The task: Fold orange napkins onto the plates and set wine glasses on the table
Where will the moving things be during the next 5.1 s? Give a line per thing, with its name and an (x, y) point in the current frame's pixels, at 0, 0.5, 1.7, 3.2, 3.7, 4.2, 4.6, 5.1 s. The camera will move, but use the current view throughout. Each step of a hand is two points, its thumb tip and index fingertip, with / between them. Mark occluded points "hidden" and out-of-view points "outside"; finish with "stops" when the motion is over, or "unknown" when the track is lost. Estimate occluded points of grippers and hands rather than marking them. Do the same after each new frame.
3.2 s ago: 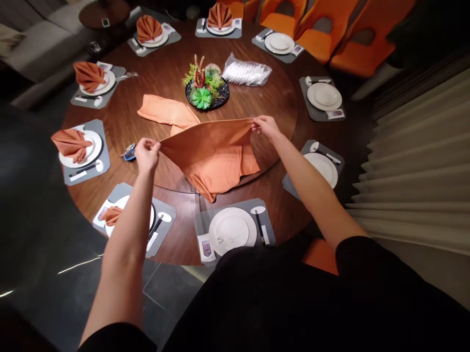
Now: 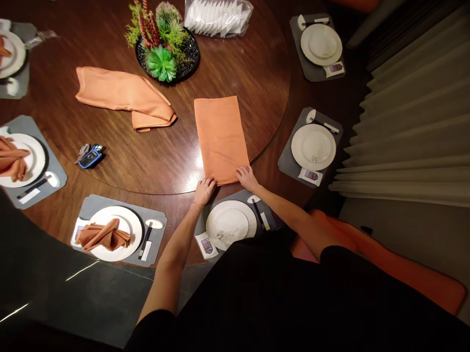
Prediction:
orange cloth napkin: (221, 139) (222, 137) (225, 140) (227, 149) (228, 143) (227, 147) (229, 155) (232, 168)
left hand: (215, 186)/(217, 185) (211, 180)/(208, 178) (219, 174)/(212, 177) (213, 173)/(208, 177) (208, 163)/(202, 163) (211, 162)/(204, 165) (211, 171)/(206, 171) (206, 183)/(199, 181)
right hand: (240, 176)/(234, 176) (248, 169)/(247, 168) (249, 172)/(253, 168) (248, 169)/(252, 168) (251, 158)/(256, 154) (247, 160)/(251, 158) (248, 164)/(253, 163) (259, 170)/(261, 160)

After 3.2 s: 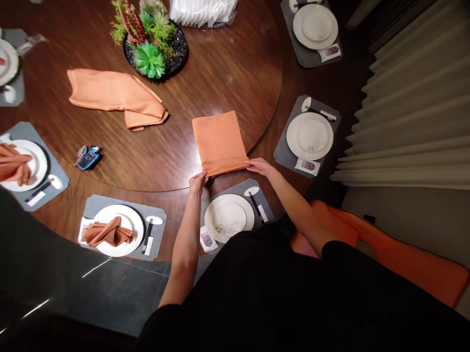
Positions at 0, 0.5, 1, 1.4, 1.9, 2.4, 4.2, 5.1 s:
orange cloth napkin: (220, 144) (219, 137) (220, 141) (222, 149) (223, 162) (204, 128) (215, 161) (218, 156)
left hand: (208, 168)/(203, 173) (200, 158)/(194, 159) (204, 157)/(198, 161) (206, 166)/(201, 167) (197, 178)/(191, 176) (172, 145)/(165, 140) (206, 173)/(205, 168) unknown
right hand: (243, 162)/(246, 161) (243, 151)/(248, 147) (241, 153)/(244, 152) (241, 158)/(246, 157) (250, 162)/(252, 152) (236, 121)/(241, 113) (236, 169)/(232, 168) (202, 141)/(205, 138)

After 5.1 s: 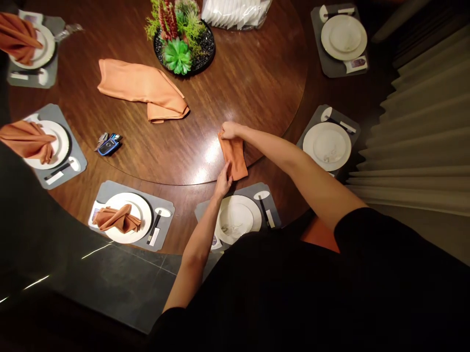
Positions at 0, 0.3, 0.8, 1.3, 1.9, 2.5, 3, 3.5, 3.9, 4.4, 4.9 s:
orange cloth napkin: (234, 155) (231, 159) (230, 167) (229, 163) (229, 163) (228, 166) (225, 159) (232, 164) (250, 213) (276, 259) (330, 249)
right hand: (220, 139)/(223, 136) (223, 144)/(222, 139) (229, 177)/(229, 169) (232, 178)/(226, 171) (237, 164)/(234, 162) (235, 163)/(230, 165) (227, 159)/(223, 156) (236, 157)/(230, 157) (255, 202)/(249, 195) (281, 270)/(272, 241) (338, 243)/(320, 234)

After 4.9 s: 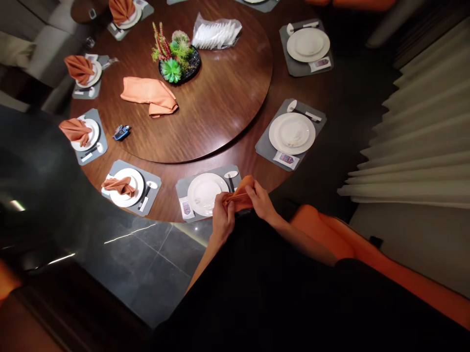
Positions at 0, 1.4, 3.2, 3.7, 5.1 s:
orange cloth napkin: (241, 195) (207, 199) (208, 193) (206, 194) (203, 195)
orange cloth napkin: (150, 93) (150, 93) (150, 93) (150, 93) (142, 88)
left hand: (231, 201)/(228, 195) (205, 202)/(205, 200) (210, 199)/(208, 199) (205, 206)/(206, 206) (163, 94)/(164, 97)
right hand: (243, 187)/(242, 188) (243, 188)/(243, 188) (234, 193)/(232, 190) (224, 191)/(222, 187) unknown

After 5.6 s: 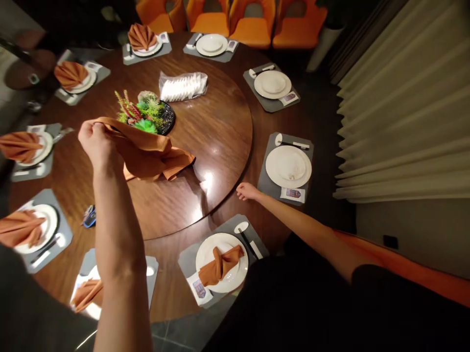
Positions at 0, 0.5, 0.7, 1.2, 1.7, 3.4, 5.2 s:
orange cloth napkin: (143, 152) (301, 139) (356, 141) (239, 120) (230, 157) (296, 182) (210, 158)
left hand: (93, 114)/(101, 121) (320, 50)/(277, 56) (285, 166)/(257, 170) (240, 180)/(245, 180) (257, 179)/(257, 182) (264, 203)/(256, 198) (222, 209)/(221, 217)
right hand: (234, 189)/(237, 190) (276, 107)/(262, 101) (333, 42)/(318, 48) (155, 62)/(170, 83) (229, 148)/(224, 152) (262, 136)/(264, 139) (217, 124)/(218, 123)

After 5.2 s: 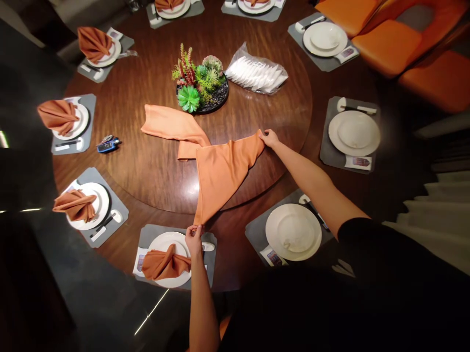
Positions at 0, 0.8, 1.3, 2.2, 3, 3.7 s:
orange cloth napkin: (224, 171) (250, 172) (249, 176) (249, 177) (246, 176) (243, 170)
left hand: (200, 224)/(197, 227) (215, 220)/(212, 222) (219, 223)/(213, 222) (212, 218)/(207, 216) (223, 209)/(225, 207) (198, 199)/(196, 197)
right hand: (260, 137)/(261, 135) (305, 140)/(311, 141) (243, 165)/(240, 155) (268, 191)/(257, 184) (292, 171)/(288, 173) (295, 154)/(293, 151)

